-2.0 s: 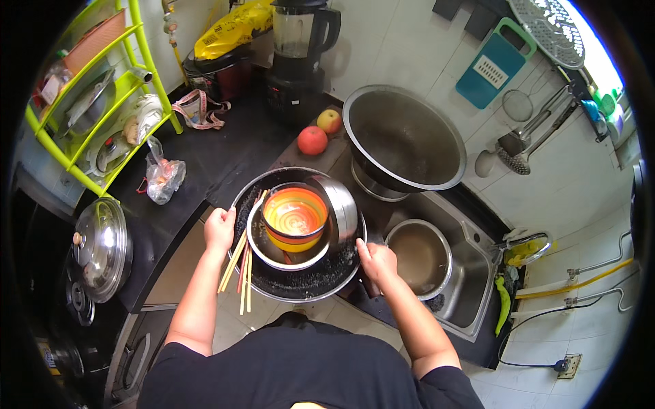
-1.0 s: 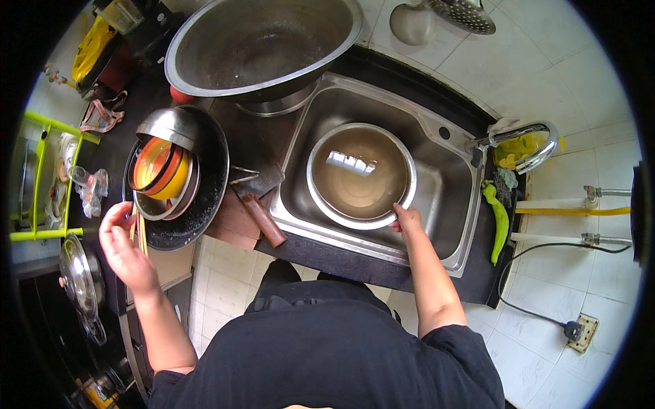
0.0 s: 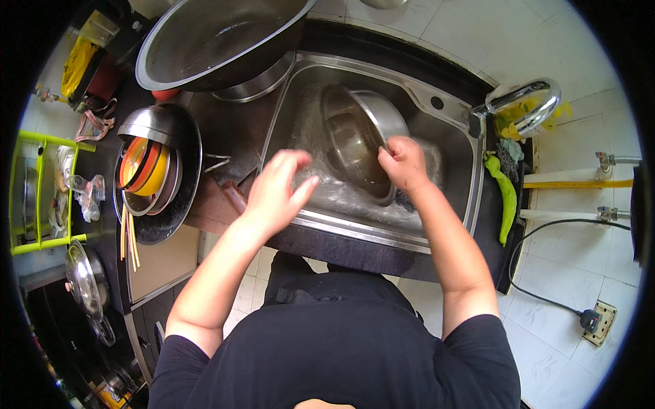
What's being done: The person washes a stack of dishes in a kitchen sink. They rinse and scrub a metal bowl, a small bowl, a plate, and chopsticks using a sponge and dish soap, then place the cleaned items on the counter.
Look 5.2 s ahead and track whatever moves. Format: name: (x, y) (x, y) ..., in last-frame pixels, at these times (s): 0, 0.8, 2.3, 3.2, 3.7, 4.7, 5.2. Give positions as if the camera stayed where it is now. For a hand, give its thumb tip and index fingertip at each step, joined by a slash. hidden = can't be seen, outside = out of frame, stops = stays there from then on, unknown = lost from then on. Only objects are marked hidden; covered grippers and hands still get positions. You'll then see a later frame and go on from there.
steel basin: (363, 141) (343, 104) (380, 168) (381, 166) (379, 166) (372, 166) (370, 166)
steel wool scrubber: (405, 199) (405, 199) (396, 177) (390, 178) (396, 172) (366, 203) (365, 201)
left hand: (312, 182)/(306, 159) (299, 131)/(302, 130) (344, 179)/(340, 165) (344, 178)/(346, 166) (341, 172)/(340, 166) (338, 175)/(332, 174) (330, 184)/(315, 171)
right hand: (383, 153)/(393, 156) (452, 132)/(462, 122) (400, 181)/(403, 175) (402, 180)/(399, 172) (401, 184)/(390, 172) (369, 214)/(362, 202) (366, 216)/(359, 203)

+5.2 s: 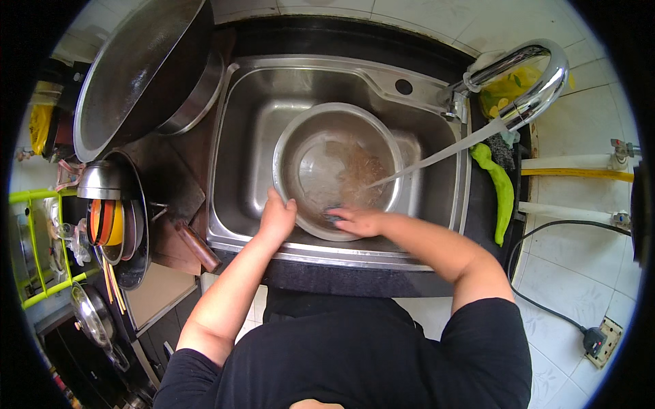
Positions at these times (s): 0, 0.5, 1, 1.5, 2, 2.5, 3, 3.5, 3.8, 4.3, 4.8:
steel basin: (338, 171) (352, 177) (346, 178) (282, 156) (269, 138) (213, 177) (223, 170) (186, 186) (174, 214) (61, 293) (58, 236)
pair of black chopsticks: hidden hidden hidden (370, 147) (370, 147) (336, 157) (330, 172) (363, 171) (343, 179) (284, 202) (275, 211)
steel wool scrubber: (334, 214) (305, 171) (352, 202) (379, 190) (378, 210) stops
left hand: (291, 200)/(275, 188) (311, 202)/(298, 184) (311, 203)/(302, 191) (274, 197)/(260, 208) (251, 265)/(240, 283) (221, 256)/(213, 279) (231, 250)/(224, 270) (168, 246)/(156, 259) (148, 268)/(138, 274) (76, 334)/(73, 327) (66, 264)/(66, 268)
right hand: (338, 228)/(332, 212) (302, 182)/(304, 154) (357, 209)/(355, 190) (377, 194)/(379, 182) (340, 159)/(342, 149) (365, 161)/(364, 152) (353, 186)/(355, 191) (376, 183)/(380, 179) (374, 196)/(372, 191) (355, 190)/(317, 162) (299, 192)/(312, 191)

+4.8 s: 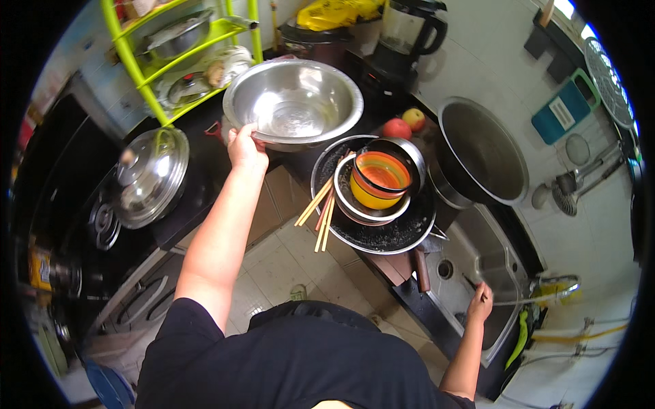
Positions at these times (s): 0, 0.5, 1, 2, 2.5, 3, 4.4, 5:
large black pan: (375, 199) (375, 199) (375, 199) (371, 211) (469, 286) (475, 286) (462, 283) (462, 283)
steel basin: (293, 103) (309, 112) stops
small round steel bowl: (406, 155) (406, 155) (406, 155) (416, 165) (515, 257) (499, 287) (488, 271) (497, 299)
orange striped bowl: (382, 172) (382, 172) (382, 172) (388, 178) (498, 270) (492, 277) (483, 276) (483, 276)
yellow bowl with white inside: (374, 198) (374, 198) (374, 198) (369, 206) (472, 286) (475, 291) (467, 287) (467, 287)
medium rimmed steel bowl: (368, 212) (368, 212) (368, 212) (357, 214) (464, 297) (474, 293) (472, 287) (472, 287)
bunch of wooden chopsticks: (322, 208) (322, 208) (322, 208) (309, 217) (437, 294) (455, 284) (441, 274) (441, 274)
pair of black chopsticks: (473, 285) (408, 202) (315, 190) (299, 206) (436, 284) (453, 280) (436, 267) (436, 267)
left hand: (254, 122)/(244, 123) (283, 127)/(276, 129) (296, 174)/(296, 176) (309, 158)/(299, 171) (441, 230)/(436, 244) (455, 243)/(440, 249) (468, 296)/(461, 290) (487, 320)/(483, 314)
right hand: (483, 284)/(479, 287) (431, 254)/(428, 252) (319, 218)/(321, 204) (436, 223)/(433, 235) (506, 307)/(501, 317) (497, 306)/(494, 316) (490, 289)/(502, 279) (489, 319)/(487, 315)

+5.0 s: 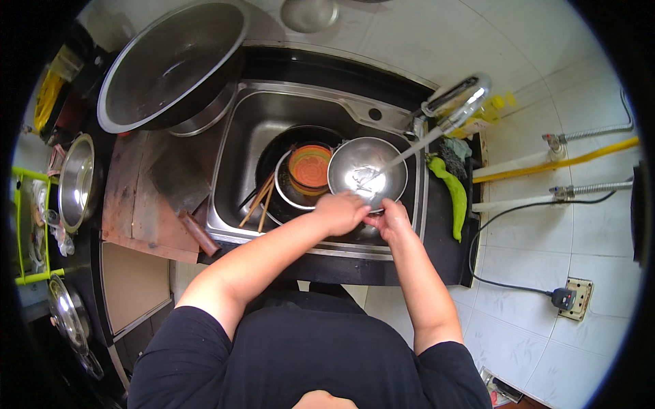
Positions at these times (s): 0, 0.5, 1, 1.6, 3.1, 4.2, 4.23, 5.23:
small round steel bowl: (367, 174) (364, 174) (338, 162) (350, 169) (304, 146) (127, 208) (124, 213) (129, 212)
steel wool scrubber: hidden hidden (352, 219) (379, 178) (330, 181) (311, 160) stops
cleaver with wooden handle: (183, 189) (183, 189) (183, 189) (183, 189) (183, 189) (201, 182) (207, 178) (494, 248)
left hand: (366, 211)/(363, 202) (344, 205)/(345, 194) (316, 195)/(314, 182) (325, 198)/(320, 182) (268, 180)/(257, 152) (140, 225)/(159, 220) (145, 225)/(163, 222) (410, 262)/(411, 265)
right hand: (379, 202)/(376, 196) (382, 195)/(376, 188) (355, 226)/(363, 210) (384, 186)/(394, 171) (340, 190)/(337, 170) (245, 227)/(247, 223) (260, 227)/(261, 220) (463, 285)/(479, 278)

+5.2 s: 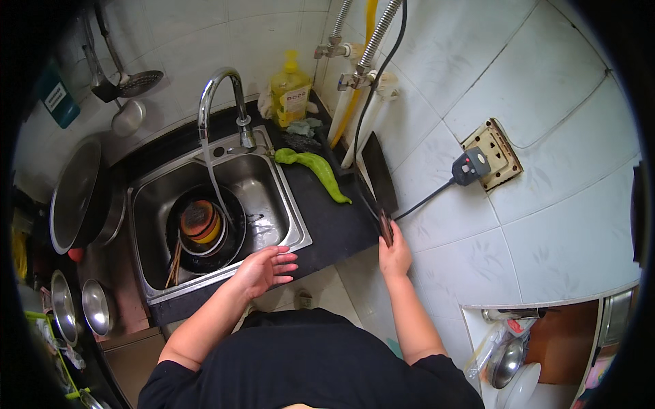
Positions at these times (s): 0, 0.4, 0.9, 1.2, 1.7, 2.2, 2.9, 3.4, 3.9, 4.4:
orange striped bowl: (199, 219) (199, 219) (199, 219) (194, 217) (194, 219) (229, 213) (200, 196) (123, 247) (85, 296) (95, 316)
yellow bowl with white inside: (208, 235) (208, 235) (208, 235) (208, 235) (208, 235) (208, 235) (204, 228) (201, 223) (207, 226) (200, 223)
steel wool scrubber: (195, 215) (195, 215) (195, 215) (195, 215) (193, 216) (220, 202) (217, 220) (206, 238) hidden hidden
cleaver with wooden handle: (377, 184) (362, 159) (357, 158) stops
left hand: (277, 248)/(288, 250) (228, 265)/(239, 264) (197, 272)/(206, 270) (186, 271)/(195, 269) (188, 242)/(194, 243) (220, 219)/(216, 209) (194, 219)/(181, 197) (126, 268)/(109, 258) (88, 313)/(87, 309) (96, 335)/(97, 331)
right hand: (382, 239)/(394, 222) (366, 196)/(378, 182) (287, 244)/(286, 238) (204, 237)/(198, 221) (202, 237)/(200, 230) (221, 212)/(221, 195) (218, 222)/(222, 211) (211, 242)/(208, 234) (211, 234)/(207, 227) (204, 219)/(203, 212)

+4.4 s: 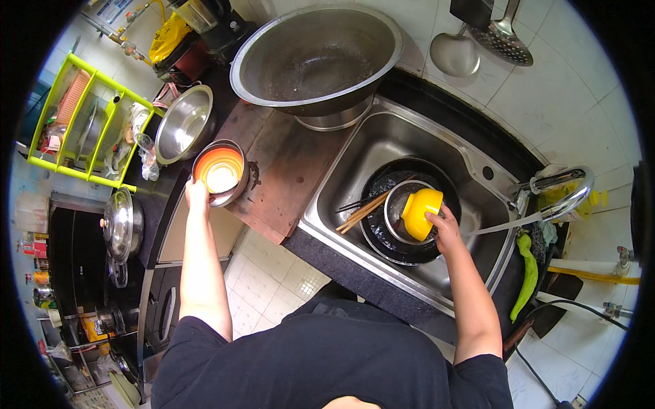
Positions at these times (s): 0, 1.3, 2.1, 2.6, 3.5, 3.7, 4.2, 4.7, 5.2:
orange striped bowl: (219, 170) (239, 166) stops
yellow bowl with white inside: (422, 213) (454, 221) (404, 177) (301, 157) (300, 157) (300, 157) (300, 157) (300, 157) hidden
medium rimmed steel bowl: (402, 217) (402, 217) (417, 212) (417, 218) (434, 221) (444, 234) (430, 221) (422, 192) (330, 164)
patterned white plate: hidden hidden hidden hidden (450, 246) (450, 246) (450, 246) (450, 246) (408, 227)
steel wool scrubber: hidden (434, 230) (432, 230) (412, 229) (423, 241) (456, 220) (440, 204) (430, 219) (408, 232)
left hand: (200, 179)/(204, 176) (444, 219)/(437, 197) (389, 196)/(387, 161) (286, 166)/(290, 162) (414, 234)/(417, 233) (423, 248)/(425, 248) (417, 240)/(418, 230) (387, 202)/(398, 168) (314, 208)/(322, 199)
right hand: (428, 214)/(429, 203) (429, 244)/(435, 234) (434, 237)/(435, 232) (406, 250)/(408, 240) (429, 251)/(428, 242) (446, 225)/(450, 220) (436, 215)/(434, 207) (430, 222)/(430, 209) (422, 224)/(428, 218)

